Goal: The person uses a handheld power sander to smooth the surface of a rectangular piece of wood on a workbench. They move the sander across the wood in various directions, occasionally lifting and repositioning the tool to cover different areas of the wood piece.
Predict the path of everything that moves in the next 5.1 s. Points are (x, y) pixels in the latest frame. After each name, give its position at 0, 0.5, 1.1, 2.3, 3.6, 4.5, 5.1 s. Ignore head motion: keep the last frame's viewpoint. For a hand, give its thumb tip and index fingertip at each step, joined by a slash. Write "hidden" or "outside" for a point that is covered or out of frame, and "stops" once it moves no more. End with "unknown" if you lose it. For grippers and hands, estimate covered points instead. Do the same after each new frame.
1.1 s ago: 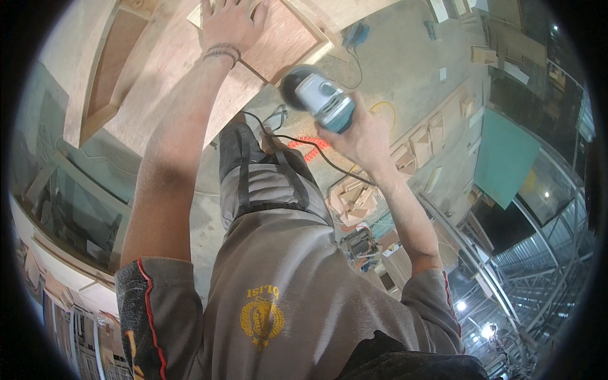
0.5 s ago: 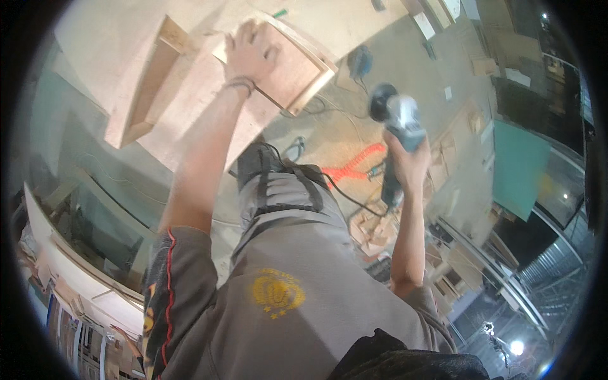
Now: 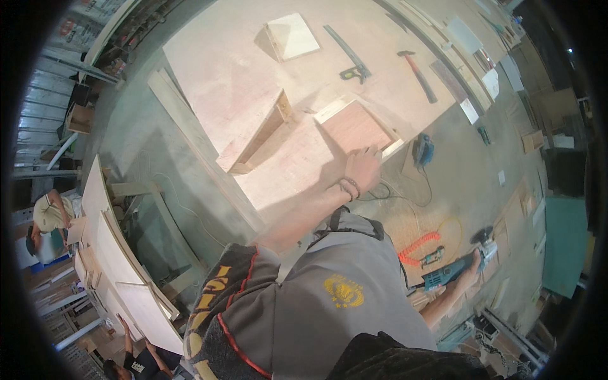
teal and silver power sander: (467, 262) (463, 264) (469, 258) (467, 256) (387, 213) (398, 197) (392, 205)
small plywood piece with raised edges: (356, 129) (243, 39) (217, 88) (229, 95) stops
longer plywood piece with raised edges: (259, 135) (259, 135) (259, 135) (347, 181) (354, 177) stops
left hand: (377, 167)/(377, 154) (265, 60)/(258, 53) (253, 89)/(242, 85) (356, 164)/(364, 159) (367, 141)/(361, 141) stops
right hand: (477, 251)/(471, 254) (479, 255)/(472, 256) (486, 247)/(479, 248) (475, 246)/(471, 246) (386, 232)/(400, 211) (395, 215)/(409, 199) (392, 222)/(406, 203)

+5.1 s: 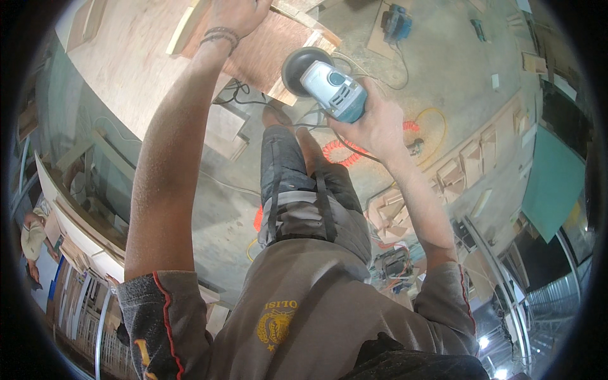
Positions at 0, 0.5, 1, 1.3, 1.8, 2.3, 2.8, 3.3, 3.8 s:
teal and silver power sander: (330, 87) (332, 74) (325, 83) (314, 92) (342, 77) (324, 90) (328, 95) (436, 109) (324, 18)
longer plywood piece with raised edges: (258, 47) (256, 49) (257, 46) (258, 46) (259, 48) (259, 48) (258, 46) (269, 36) (269, 36)
left hand: outside outside outside outside outside outside outside (348, 126)/(335, 99) (310, 165)/(273, 146)
right hand: (331, 117)/(356, 85) (330, 105)/(356, 73) (325, 115)/(352, 84) (316, 125)/(342, 91) (336, 106)/(365, 83) (324, 122)/(350, 90) (327, 126)/(352, 97) (438, 92)/(428, 96) outside

